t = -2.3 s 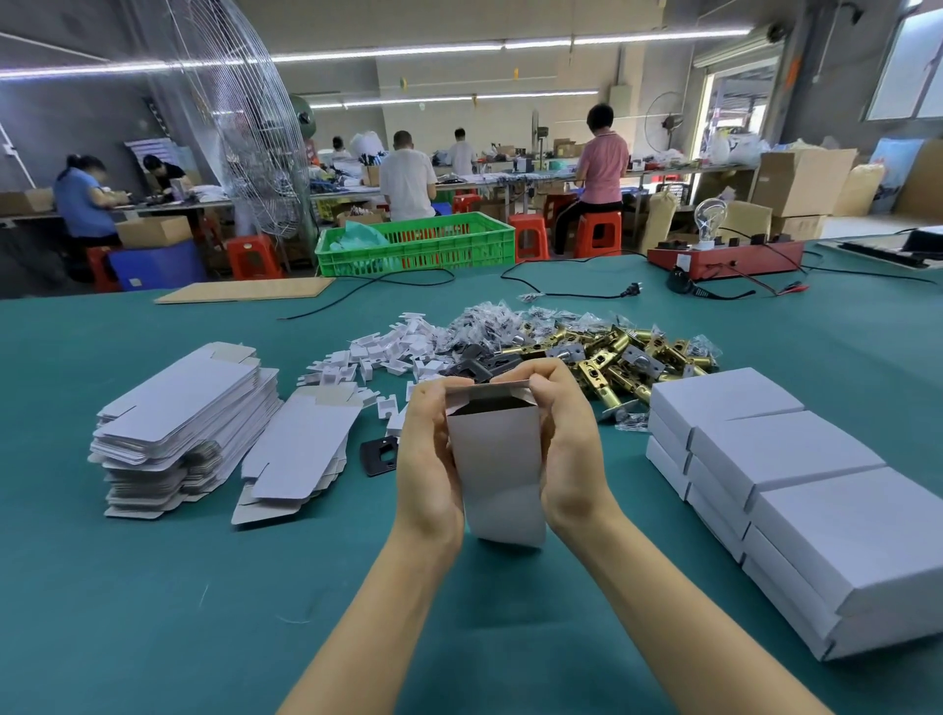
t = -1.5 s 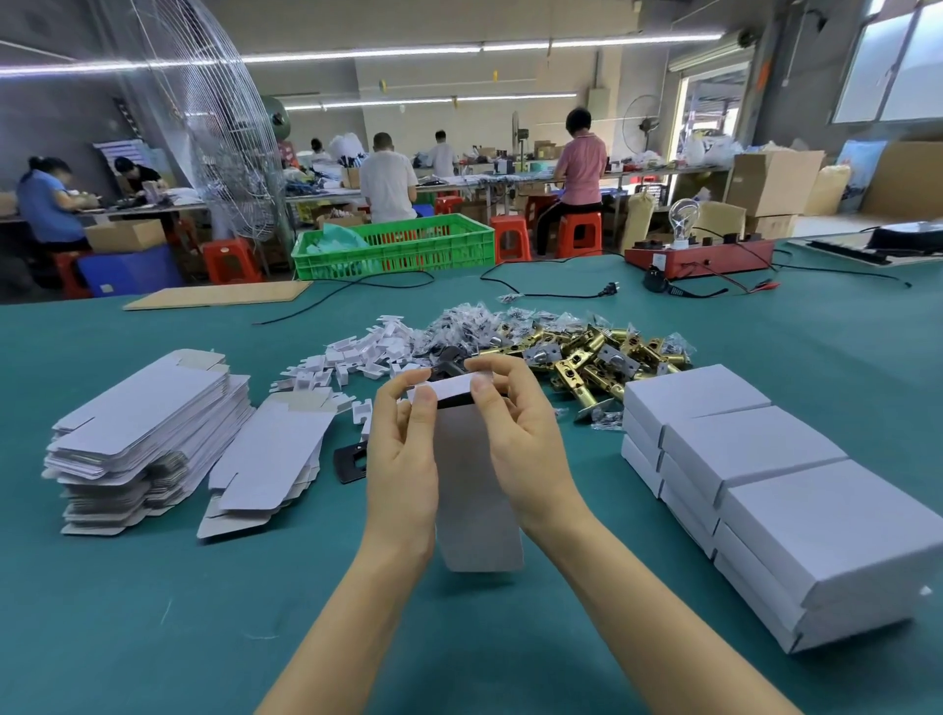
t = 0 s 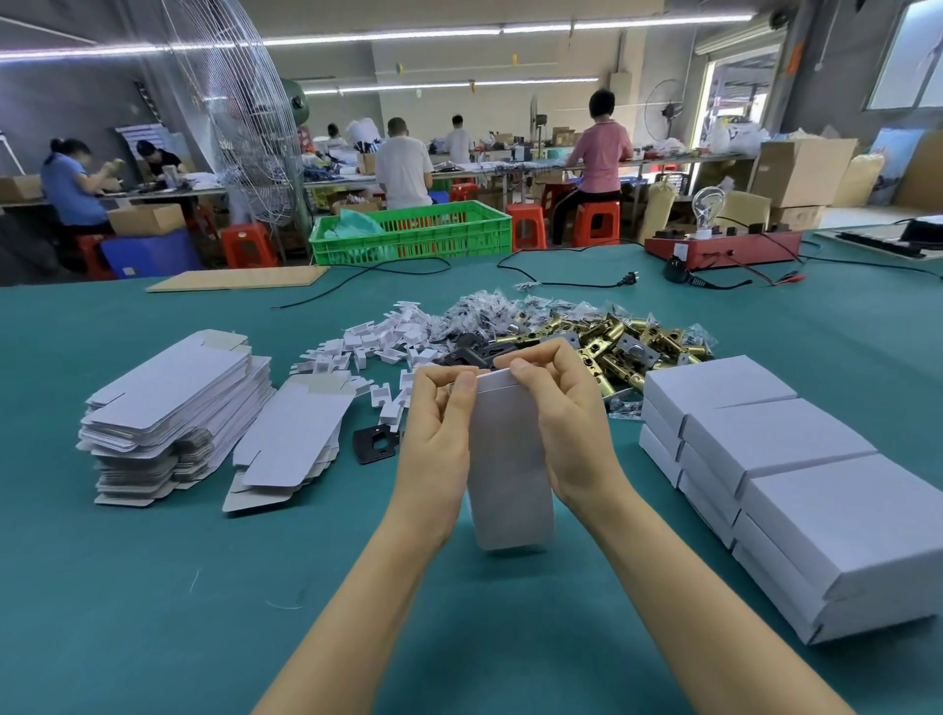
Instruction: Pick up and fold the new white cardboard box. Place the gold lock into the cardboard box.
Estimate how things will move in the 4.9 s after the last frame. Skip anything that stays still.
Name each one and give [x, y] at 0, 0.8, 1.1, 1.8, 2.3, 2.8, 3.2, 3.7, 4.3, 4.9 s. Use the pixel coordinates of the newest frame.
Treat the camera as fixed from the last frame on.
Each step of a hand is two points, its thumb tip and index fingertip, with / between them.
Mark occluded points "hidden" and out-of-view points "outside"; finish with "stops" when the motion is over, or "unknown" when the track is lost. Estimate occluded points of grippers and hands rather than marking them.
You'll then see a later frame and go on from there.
white cardboard box: [507, 461] [495, 466] [501, 454] [480, 445] [472, 448] [457, 441] [460, 439] [465, 440] [489, 437] [478, 447]
gold lock latch: [597, 374] [597, 374] [597, 374] [597, 374] [597, 374] [589, 364] [584, 358] [563, 351] [512, 352] [480, 369]
left hand: [473, 369]/[481, 377] [459, 397]/[479, 390] [505, 393]/[494, 349] [483, 442]/[468, 416] [490, 451]/[473, 432] [473, 440]/[461, 430] [476, 440]/[462, 428] [483, 447]/[464, 424] [502, 476]/[488, 443] [495, 462]/[478, 436]
right hand: [514, 361]/[504, 366] [507, 383]/[492, 376] [532, 352]/[517, 355] [493, 457]/[492, 424] [531, 411]/[514, 407] [573, 371]/[581, 353] [594, 379]/[594, 366] [568, 343]/[584, 318] [524, 315]/[532, 301] [470, 349]/[486, 338]

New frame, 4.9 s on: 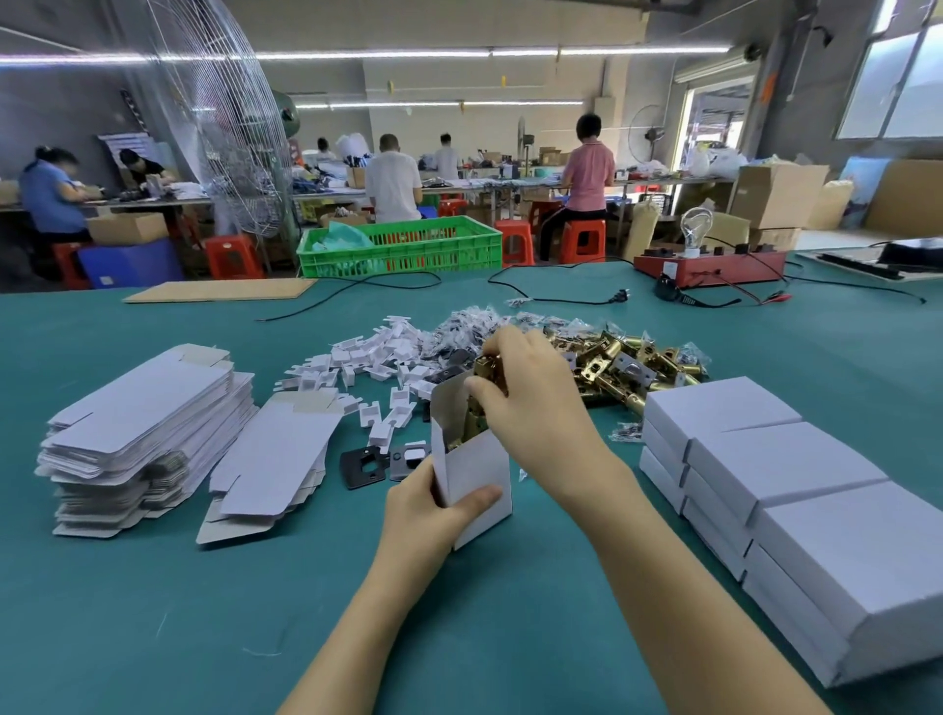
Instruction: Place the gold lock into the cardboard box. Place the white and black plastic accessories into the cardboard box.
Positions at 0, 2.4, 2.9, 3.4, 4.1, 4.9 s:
white cardboard box: [474, 472] hidden hidden [525, 434] [502, 473] [506, 482]
white plastic clip: hidden hidden hidden [356, 383] [524, 399] [486, 440]

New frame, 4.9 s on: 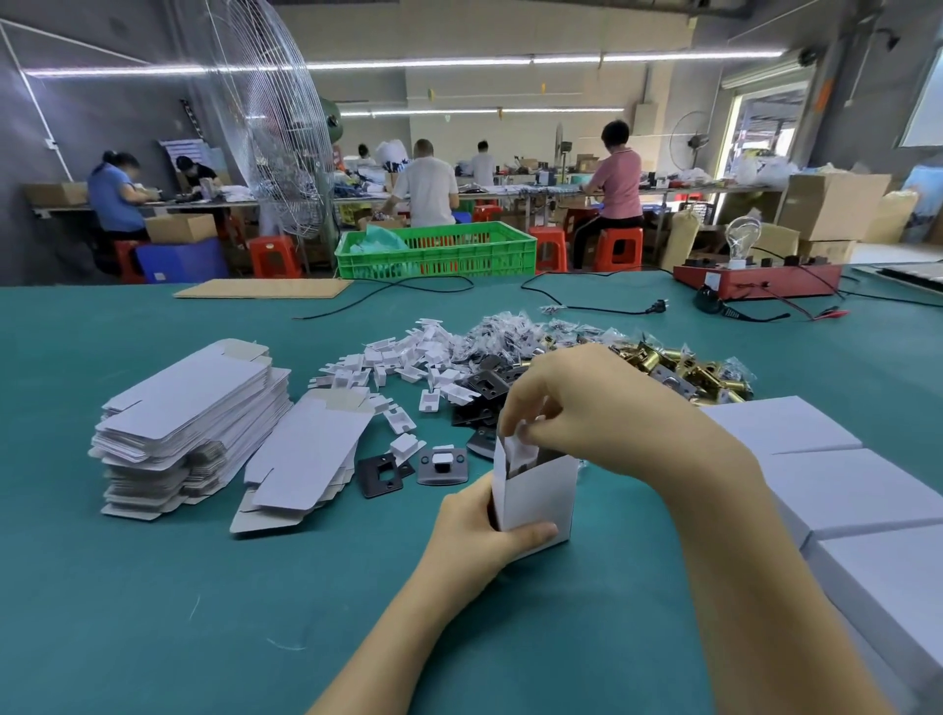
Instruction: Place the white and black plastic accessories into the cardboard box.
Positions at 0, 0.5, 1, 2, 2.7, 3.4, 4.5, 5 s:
white cardboard box: [536, 492] [548, 481] [529, 478] [515, 469] [510, 473] [510, 472] [514, 477] [498, 463]
white plastic clip: [519, 448] [574, 433] [538, 455] hidden hidden hidden hidden hidden
left hand: [548, 527]/[536, 488] [552, 524]/[543, 474] [548, 521]/[535, 474] [529, 506]/[519, 468] [529, 504]/[517, 466] [530, 504]/[518, 463] [535, 510]/[522, 475] [520, 498]/[502, 469]
right hand: [525, 420]/[494, 436] [588, 402]/[549, 417] [570, 396]/[528, 395] [541, 402]/[535, 416] [514, 431]/[514, 448] [497, 423]/[523, 452] [526, 454]/[502, 471] [523, 360]/[524, 377]

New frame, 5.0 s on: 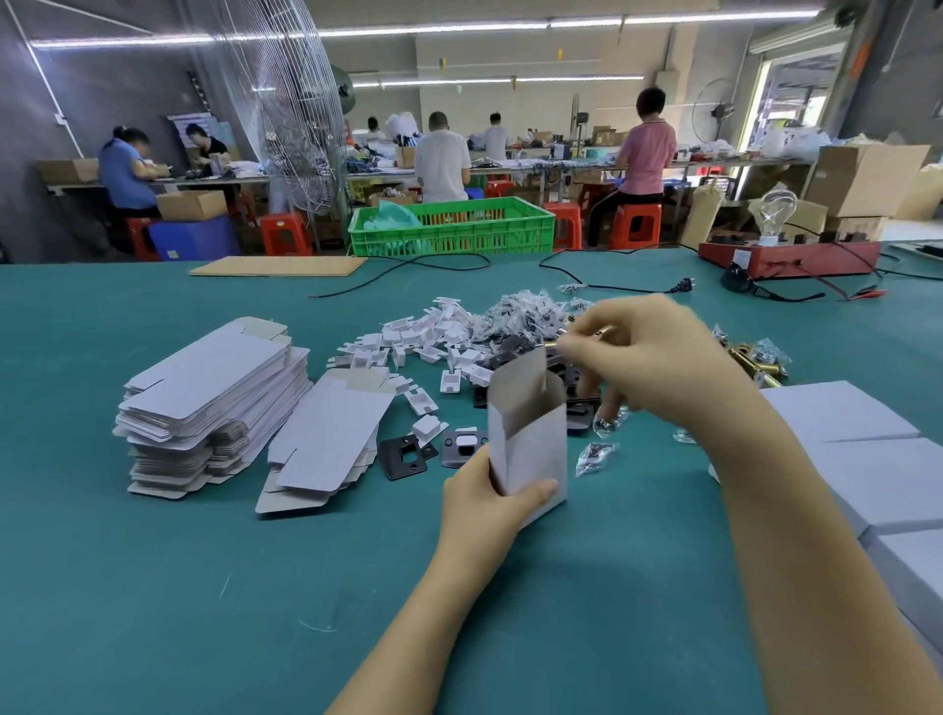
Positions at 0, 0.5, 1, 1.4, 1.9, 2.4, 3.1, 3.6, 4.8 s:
white cardboard box: [529, 445] [455, 421] [468, 417] [432, 420] [438, 419] [523, 434] [537, 446] stops
black plastic plate: [575, 423] [559, 416] [562, 414] [522, 424] [528, 415] [626, 353] [608, 378] [593, 363] [635, 314]
left hand: [552, 481]/[534, 452] [487, 444]/[469, 442] [495, 446]/[477, 443] [463, 439]/[446, 448] [471, 440]/[453, 443] [550, 480]/[528, 445] [552, 490]/[543, 456] stops
right hand: [562, 339]/[564, 357] [576, 421]/[568, 408] [577, 404]/[579, 408] [541, 433]/[516, 402] [535, 404]/[544, 422] [630, 344]/[630, 344] [613, 344]/[606, 340] [625, 345]/[599, 336] [644, 293]/[645, 292]

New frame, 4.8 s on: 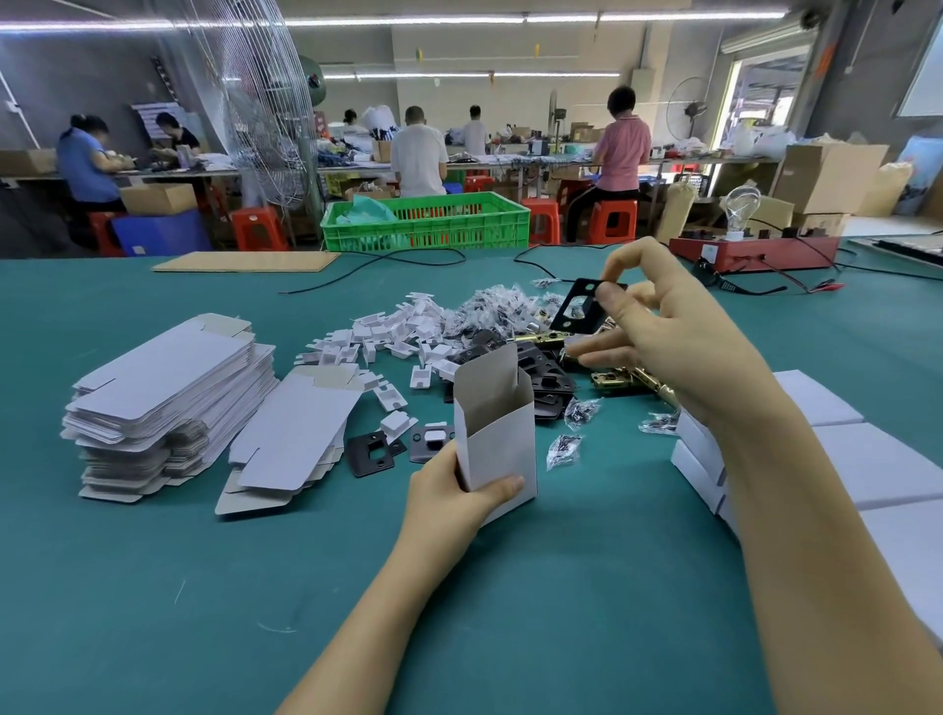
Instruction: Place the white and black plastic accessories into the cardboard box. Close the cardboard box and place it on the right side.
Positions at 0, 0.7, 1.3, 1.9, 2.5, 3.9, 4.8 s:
white cardboard box: [497, 442] [512, 445] [504, 445] [464, 423] [509, 438] [515, 458] [520, 468]
black plastic plate: [585, 307] [529, 385] hidden hidden hidden hidden hidden
small clear bag of screws: [563, 451] [563, 451] [563, 451] [563, 451] [580, 422] hidden hidden
left hand: [516, 479]/[500, 445] [527, 488]/[516, 447] [522, 486]/[514, 452] [484, 456]/[470, 438] [521, 480]/[508, 443] [534, 491]/[519, 432] [491, 417]/[504, 374]
right hand: [598, 285]/[597, 285] [549, 376]/[524, 374] [532, 362]/[520, 357] [589, 396]/[592, 395] [588, 435]/[590, 422] [576, 404]/[520, 427] [545, 406]/[506, 405]

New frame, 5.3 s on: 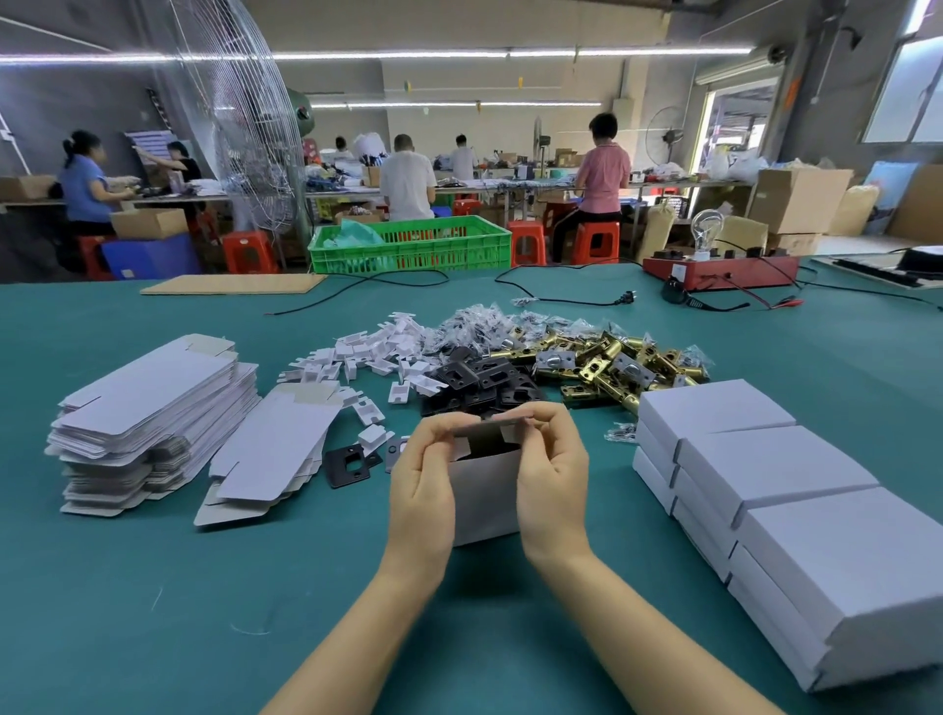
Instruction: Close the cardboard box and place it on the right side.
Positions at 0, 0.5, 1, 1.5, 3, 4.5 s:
white cardboard box: [485, 484] [481, 480] [483, 481] [480, 484] [507, 457] [697, 340]
left hand: [446, 441]/[482, 426] [459, 444]/[473, 427] [456, 435]/[468, 413] [454, 441]/[473, 429] [481, 463]/[476, 438] [447, 434]/[471, 465]
right hand: [522, 426]/[504, 421] [518, 431]/[503, 425] [504, 429]/[505, 410] [507, 433]/[498, 419] [522, 426]/[542, 419] [680, 329]/[744, 318]

